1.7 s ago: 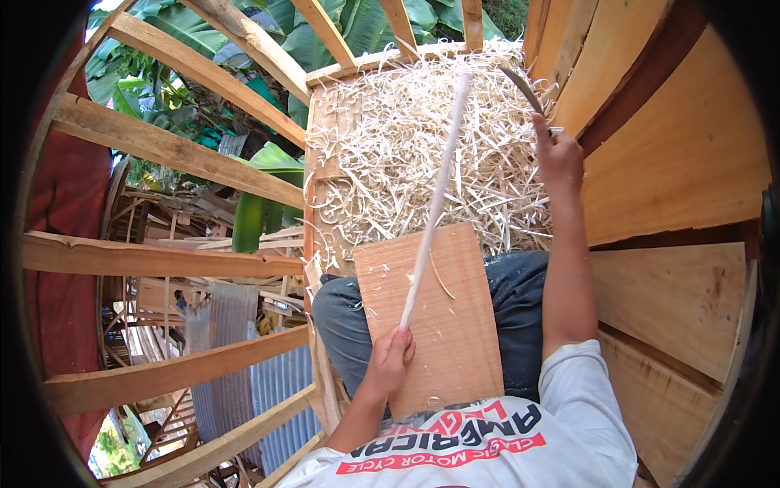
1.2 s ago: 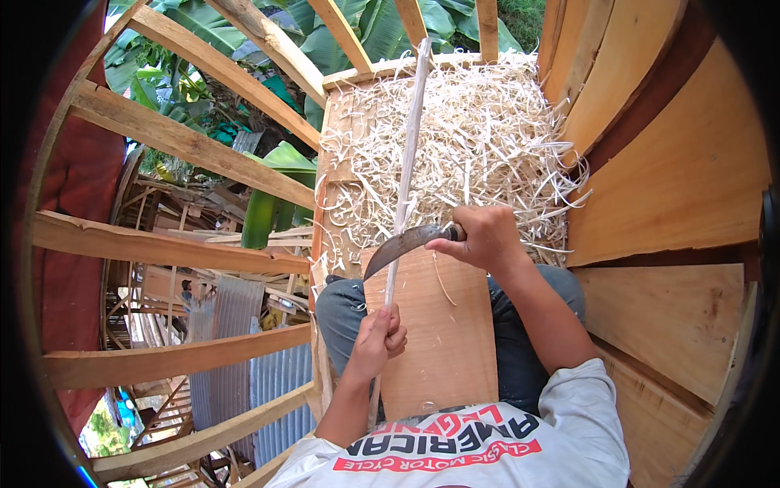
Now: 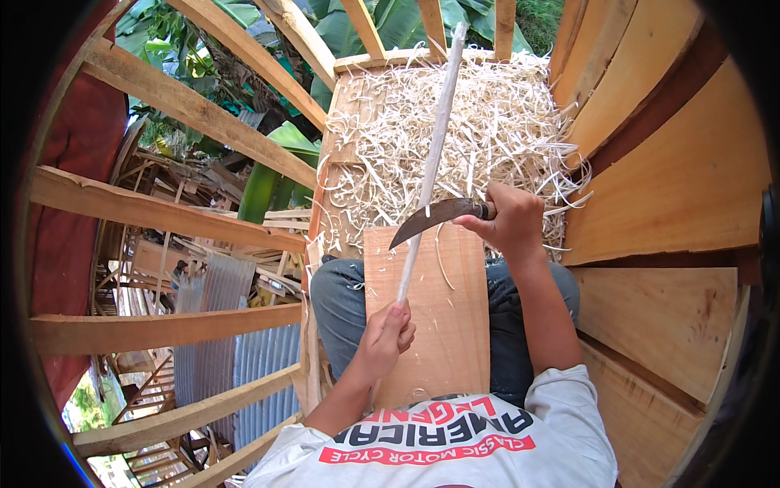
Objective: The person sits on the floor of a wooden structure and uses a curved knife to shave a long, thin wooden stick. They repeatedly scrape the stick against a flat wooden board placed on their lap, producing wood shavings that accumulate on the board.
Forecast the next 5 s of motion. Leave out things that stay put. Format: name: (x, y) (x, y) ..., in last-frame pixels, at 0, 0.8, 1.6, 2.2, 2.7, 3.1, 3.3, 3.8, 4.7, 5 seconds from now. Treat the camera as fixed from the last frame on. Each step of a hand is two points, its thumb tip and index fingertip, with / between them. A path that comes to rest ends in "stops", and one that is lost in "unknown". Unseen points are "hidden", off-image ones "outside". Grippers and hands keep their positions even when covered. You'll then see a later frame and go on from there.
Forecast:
long thin wooden stick: (427, 195) (400, 220) (361, 201) (387, 183) (402, 178) (374, 173) (398, 172) (418, 173) (404, 176) (386, 181)
curved knife: (444, 211) (551, 149) (472, 184) (459, 190) (439, 222) (436, 224) (420, 244) (426, 235) (412, 228) (462, 172)
left hand: (396, 304)/(400, 329) (378, 316)/(385, 339) (358, 296)/(372, 305) (369, 285)/(376, 310) (380, 293)/(386, 313) (361, 286)/(375, 304) (381, 287)/(390, 306) (390, 289)/(398, 302) (377, 292)/(384, 313) (367, 294)/(378, 311)
right hand: (449, 221)/(502, 215) (539, 156)/(550, 190) (481, 220)/(507, 218) (473, 200)/(492, 209) (455, 214)/(475, 222) (449, 224)/(477, 227) (439, 232)/(466, 240) (445, 219)/(476, 232) (431, 238)/(458, 232) (470, 194)/(491, 203)

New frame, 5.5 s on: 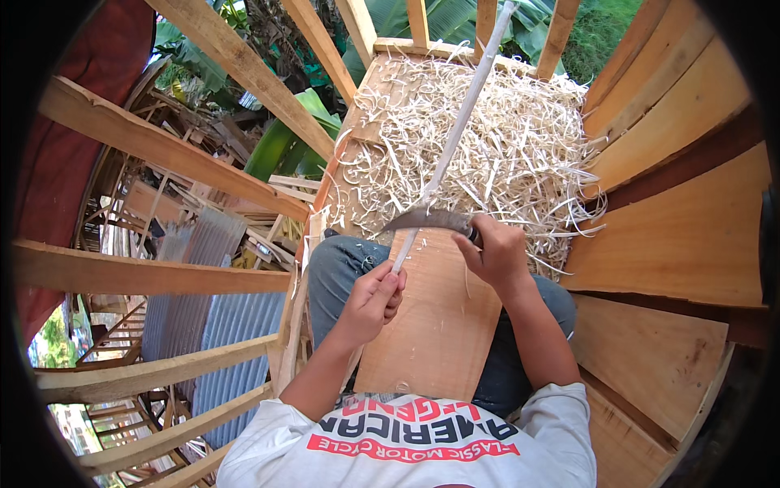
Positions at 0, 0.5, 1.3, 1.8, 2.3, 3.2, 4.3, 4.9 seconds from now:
long thin wooden stick: (445, 161) (457, 169) (444, 166) (453, 171) (444, 167) (427, 162) (436, 167) (442, 171)
curved knife: (436, 218) (450, 197) (437, 207) (427, 240) (424, 242) (437, 190) (421, 232) (444, 197)
right hand: (452, 236)/(477, 234) (462, 222)/(484, 230) (453, 229)/(479, 234) (444, 246)/(470, 244) (443, 245)/(470, 243) (470, 234)/(466, 236) (465, 260)/(461, 250) (475, 238)/(472, 235)

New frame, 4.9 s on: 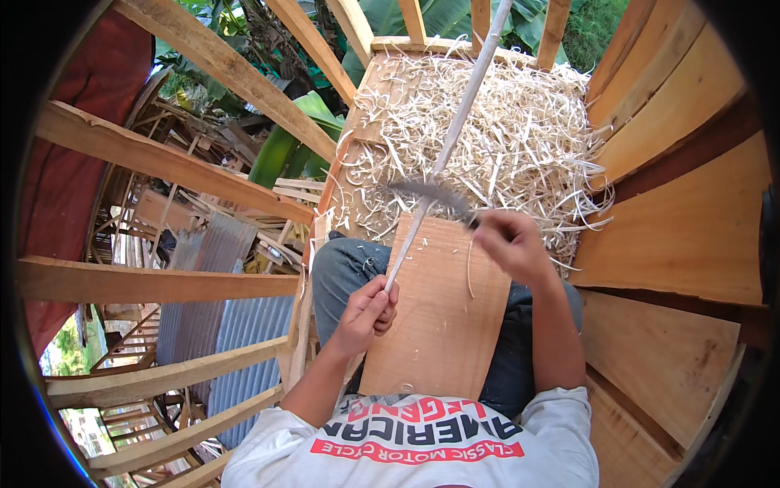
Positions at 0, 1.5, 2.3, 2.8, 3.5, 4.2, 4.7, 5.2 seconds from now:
curved knife: (441, 195) (442, 181) (451, 170) (487, 152) (461, 169) (492, 146) (494, 149) (440, 200)
right hand: (474, 237)/(472, 233) (482, 224)/(482, 228) (486, 221)/(491, 209) (501, 209)/(519, 196) (490, 216)/(506, 210) (519, 195)/(519, 209) (510, 203)/(521, 201) (477, 238)/(485, 223)

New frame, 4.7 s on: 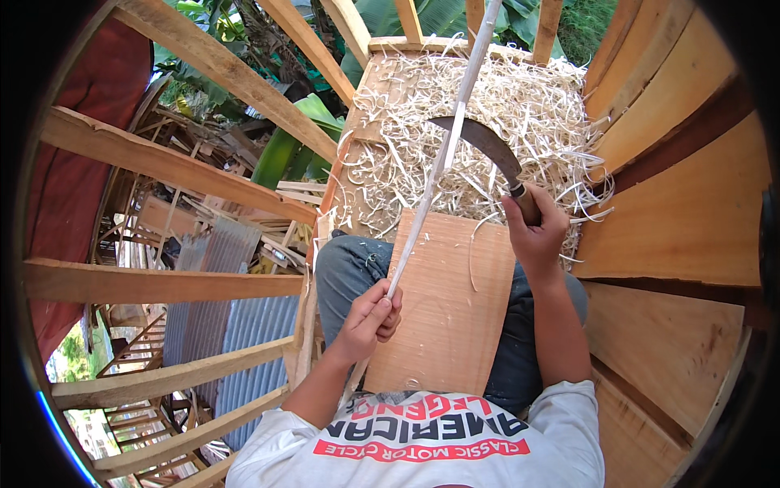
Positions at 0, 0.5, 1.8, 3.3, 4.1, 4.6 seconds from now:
long thin wooden stick: (439, 166) (430, 166) (432, 172) (452, 175) (466, 178) (426, 172)
curved knife: (490, 143) (439, 195) (489, 138) (483, 143) (531, 121) (436, 207)
right hand: (508, 196)/(519, 193) (477, 231)/(485, 216) (495, 197)/(509, 197) (501, 190)/(509, 193) (514, 176)/(526, 186) (463, 231)/(491, 228)

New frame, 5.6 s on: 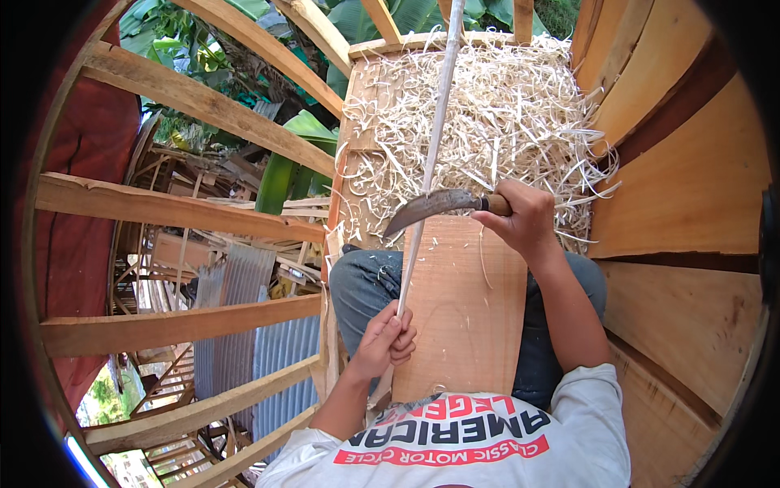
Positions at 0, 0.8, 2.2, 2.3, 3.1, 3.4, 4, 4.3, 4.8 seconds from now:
long thin wooden stick: (428, 181) (438, 179) (421, 179) (421, 178) (440, 173) (426, 168) (404, 253) (407, 251) (411, 253)
curved knife: (444, 201) (433, 244) (429, 186) (430, 184) (528, 118) (444, 189) (450, 207) (412, 266) (426, 188)
left hand: (395, 317)/(402, 330) (400, 311)/(408, 326) (390, 315)/(397, 328) (390, 314)/(397, 327) (395, 319)/(402, 331) (397, 316)/(403, 324) (380, 354)/(381, 374) (382, 347)/(380, 370) (388, 348)/(390, 372)
right hand: (470, 213)/(507, 209) (466, 225)/(497, 220) (480, 224)/(485, 226) (480, 222)/(484, 222) (529, 188)/(531, 204) (490, 230)/(504, 240) (474, 227)/(508, 232) (435, 271)/(470, 268) (444, 201)/(482, 207)

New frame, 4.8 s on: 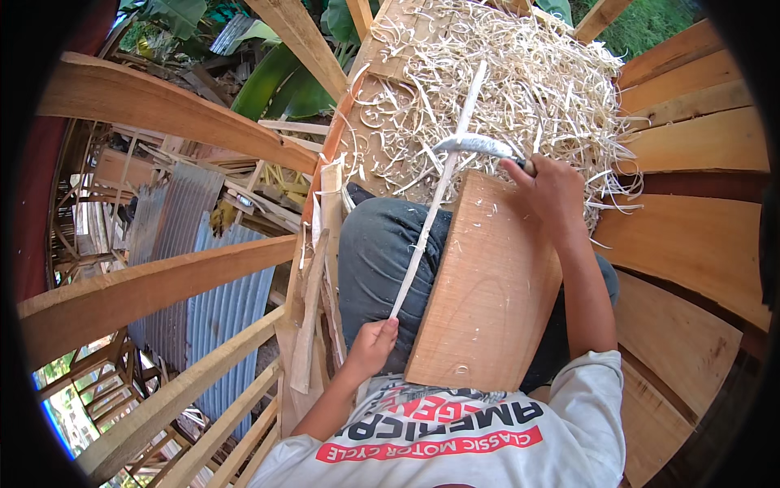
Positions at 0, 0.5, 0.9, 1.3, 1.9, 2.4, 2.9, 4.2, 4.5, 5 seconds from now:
long thin wooden stick: (434, 210) (427, 201) (433, 205) (427, 212) (424, 203) (421, 198) (423, 193) (432, 219) (468, 277) (470, 276)
curved knife: (481, 145) (477, 133) (475, 189) (476, 145) (483, 94) (477, 92) (538, 84) (524, 111) (497, 270) (485, 290)
left hand: (393, 318)/(391, 345) (393, 320)/(391, 343) (393, 321)/(389, 344) (392, 322)/(386, 345) (393, 320)/(390, 344) (389, 314)/(387, 341) (381, 313)/(378, 340) (370, 338)/(353, 366) (379, 369)/(357, 392) (380, 372)/(364, 391)
right hand: (503, 167)/(536, 185) (506, 140)/(537, 162) (499, 206)/(529, 221) (496, 163)/(529, 183) (495, 119)/(533, 144) (489, 118)/(522, 141) (547, 117)/(553, 151) (543, 147)/(564, 175) (518, 291)/(541, 300) (501, 306)/(533, 317)

